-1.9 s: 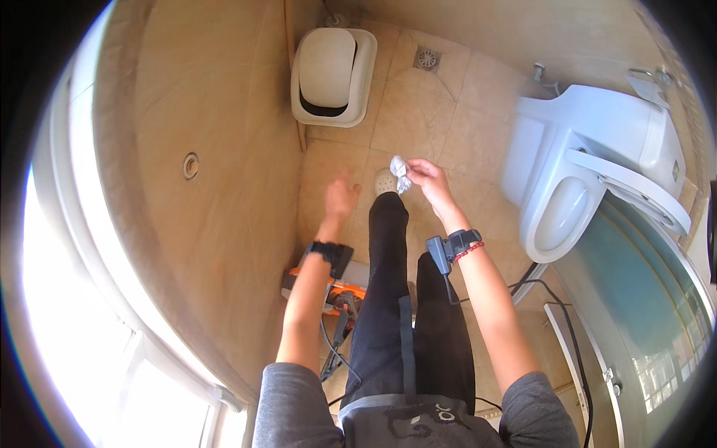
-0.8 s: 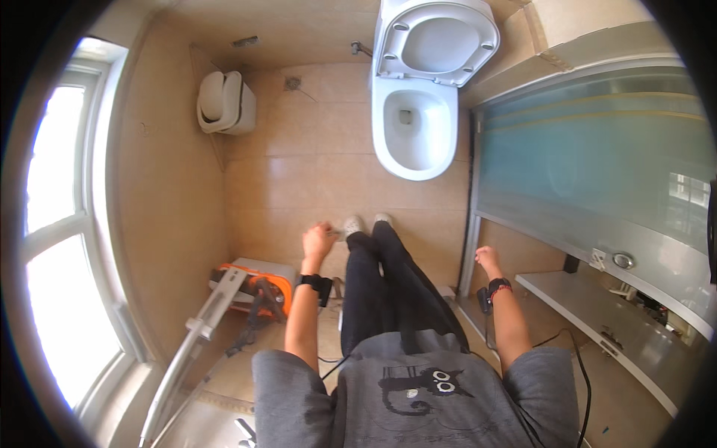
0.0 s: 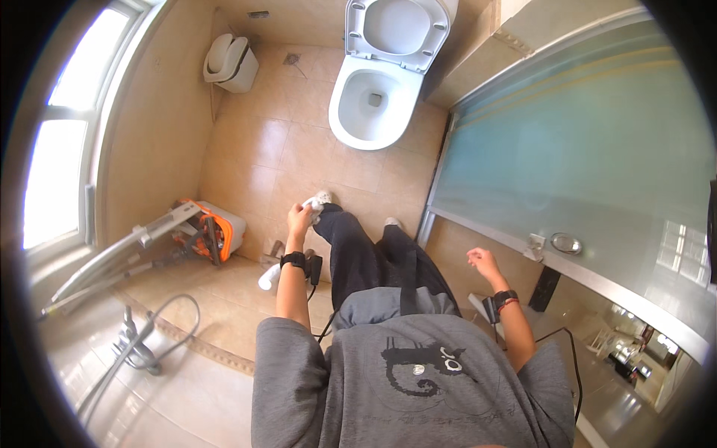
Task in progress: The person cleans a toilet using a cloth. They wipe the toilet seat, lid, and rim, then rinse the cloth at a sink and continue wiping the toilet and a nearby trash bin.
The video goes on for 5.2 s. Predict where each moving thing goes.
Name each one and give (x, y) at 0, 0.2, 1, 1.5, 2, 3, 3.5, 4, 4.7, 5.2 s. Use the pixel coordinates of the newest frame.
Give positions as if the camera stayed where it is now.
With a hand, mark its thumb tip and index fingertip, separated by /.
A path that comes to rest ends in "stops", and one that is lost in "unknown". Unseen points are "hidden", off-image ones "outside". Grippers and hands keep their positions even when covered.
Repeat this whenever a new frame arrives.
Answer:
small white cloth: (314, 204) (346, 196) (337, 248) (392, 272) (397, 306) (445, 319) (519, 267) (583, 249) (578, 255) (619, 209)
left hand: (307, 206)/(306, 209) (344, 195)/(345, 186) (333, 249)/(331, 248) (387, 275)/(384, 273) (401, 306)/(398, 307) (451, 317)/(441, 317) (522, 269)/(517, 265) (585, 250)/(582, 244) (581, 258)/(575, 251) (621, 213)/(617, 205)
right hand: (470, 256)/(468, 255) (489, 257)/(490, 255) (501, 266)/(501, 262) (504, 225)/(502, 222) (494, 215)/(493, 210) (532, 242)/(529, 238) (570, 243)/(566, 238) (591, 251)/(586, 249) (606, 243)/(603, 240) (629, 199)/(627, 196)

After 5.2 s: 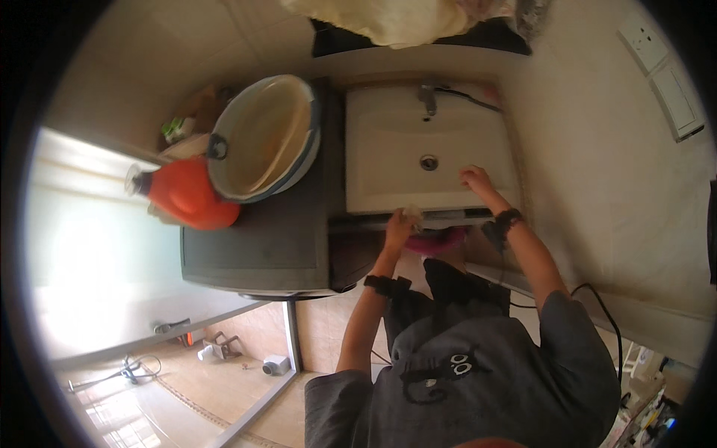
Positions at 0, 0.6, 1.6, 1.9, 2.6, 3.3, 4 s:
small white cloth: (412, 215) (412, 162) (429, 139) (430, 140) (425, 146) (425, 148) (432, 143)
left hand: (414, 220)/(408, 211) (414, 158)/(404, 156) (432, 143)/(428, 130) (434, 143)/(428, 134) (425, 141)/(426, 145) (423, 151)/(422, 149) (426, 135)/(423, 131)
right hand: (459, 177)/(458, 173) (451, 112)/(454, 92) (444, 97)/(436, 84) (441, 95)/(435, 84) (444, 137)/(449, 120) (433, 139)/(431, 140) (436, 136)/(431, 134)

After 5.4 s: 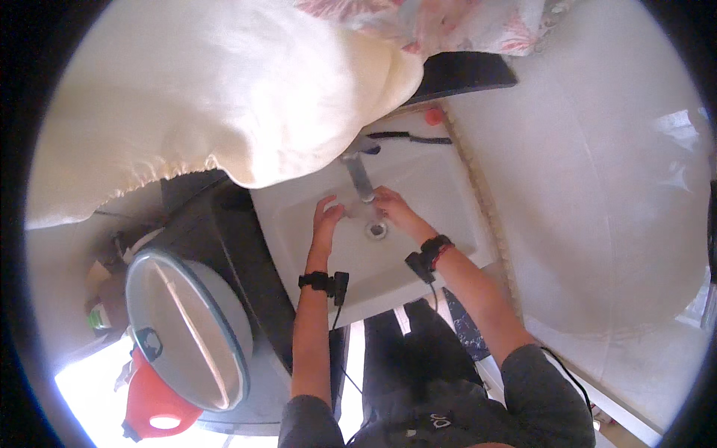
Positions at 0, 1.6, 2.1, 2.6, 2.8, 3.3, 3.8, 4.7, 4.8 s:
small white cloth: (358, 209) (367, 218) (367, 211) (360, 207) (357, 216) (360, 198) (368, 221) (360, 205) (361, 206)
left hand: (339, 208)/(336, 198) (364, 214)/(369, 205) (360, 213)/(361, 205) (346, 214)/(344, 200) (344, 217)/(340, 203) (346, 200)/(348, 198) (355, 200)/(368, 202) (347, 200)/(356, 197) (346, 199)/(356, 197)
right hand: (370, 203)/(366, 198) (367, 222)/(369, 210) (370, 211)/(375, 210) (374, 200)/(370, 191) (367, 220)/(368, 212) (368, 190)/(365, 190) (368, 198)/(369, 199) (354, 206)/(359, 199) (346, 208)/(352, 204)

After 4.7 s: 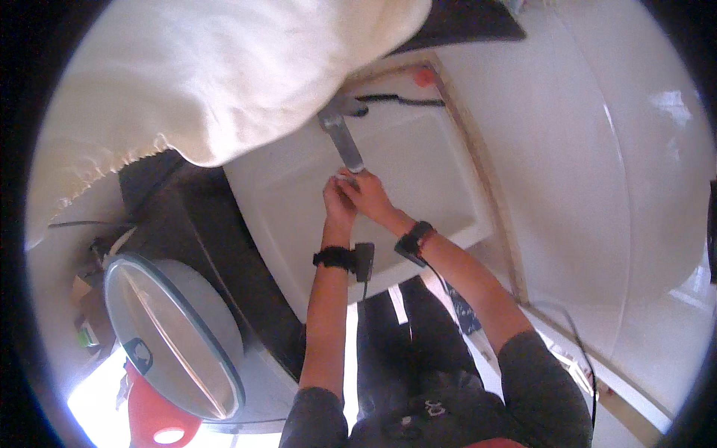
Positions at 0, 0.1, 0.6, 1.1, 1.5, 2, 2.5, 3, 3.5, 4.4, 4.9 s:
small white cloth: (346, 180) (347, 182) (354, 190) (357, 192) (352, 172) (348, 183) (367, 175) (357, 189) (373, 175) (373, 197) (379, 203)
left hand: (332, 176)/(342, 173) (331, 175)/(342, 172) (327, 178)/(333, 178) (348, 178)/(348, 176) (335, 164)/(327, 162) (342, 176)/(350, 172) (338, 180)/(338, 177) (338, 172)/(352, 174) (357, 165)/(366, 165) (371, 201)/(363, 186) (376, 213)/(369, 198)
right hand: (340, 182)/(345, 174) (332, 185)/(337, 180) (355, 179)/(351, 186) (353, 198)/(352, 192) (365, 162)/(360, 156) (353, 181)/(347, 173) (367, 161)/(362, 158) (353, 181)/(353, 176) (386, 145)/(378, 129) (388, 197)/(377, 180) (395, 203)/(393, 192)

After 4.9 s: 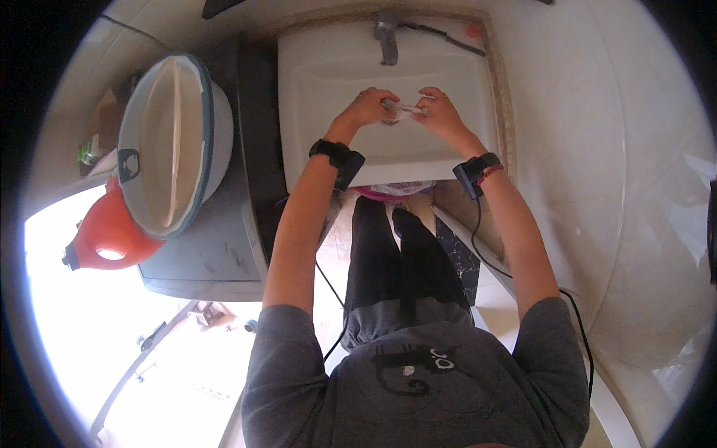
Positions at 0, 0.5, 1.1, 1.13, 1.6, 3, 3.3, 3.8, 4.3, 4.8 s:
small white cloth: (401, 109) (407, 106) (430, 102) (429, 102) hidden (494, 89) (466, 109) (361, 186) (299, 307) (285, 366)
left hand: (395, 115)/(394, 103) (399, 115)/(399, 104) (367, 129)/(369, 119) (364, 130)/(367, 121) (356, 137)/(358, 130) (349, 124)/(351, 113) (365, 135)/(368, 120) (369, 201)/(347, 180) (310, 314)/(293, 315) (282, 375)/(281, 366)
right hand: (414, 114)/(417, 105) (414, 94)/(402, 99) (430, 74)/(422, 91) (430, 74)/(421, 91) (424, 88)/(430, 102) (472, 90)/(462, 89) (476, 105)/(467, 97) (361, 163)/(353, 164) (298, 300)/(295, 289) (283, 363)/(282, 359)

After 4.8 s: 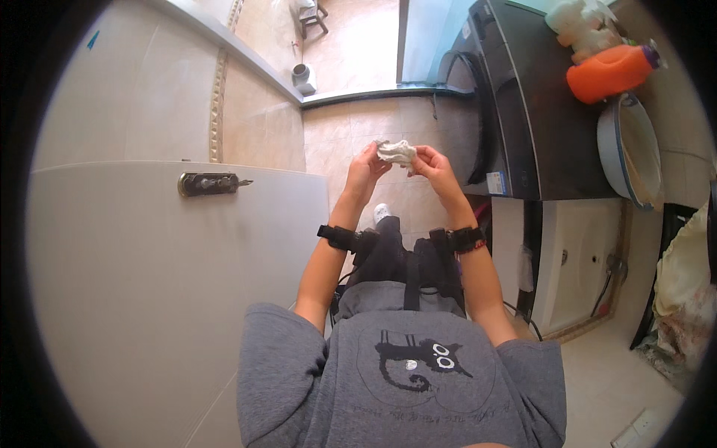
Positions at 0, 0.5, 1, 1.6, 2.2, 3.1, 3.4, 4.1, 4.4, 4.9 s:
small white cloth: (397, 152) (369, 144) (367, 134) (391, 117) (394, 108) (401, 128) (398, 122) (321, 69) (287, 37) (299, 2)
left hand: (373, 142)/(386, 142) (348, 137)/(353, 140) (358, 135)/(358, 130) (379, 121)/(376, 106) (381, 118)/(380, 114) (386, 146)/(383, 141) (384, 123)/(385, 121) (317, 65)/(317, 63) (283, 33)/(282, 31) outside
right hand: (415, 156)/(409, 151) (378, 147)/(383, 135) (381, 121)/(380, 126) (405, 95)/(401, 100) (407, 79)/(408, 84) (404, 98)/(399, 103) (390, 100)/(382, 103) (331, 58)/(328, 64) (298, 27)/(300, 31) outside

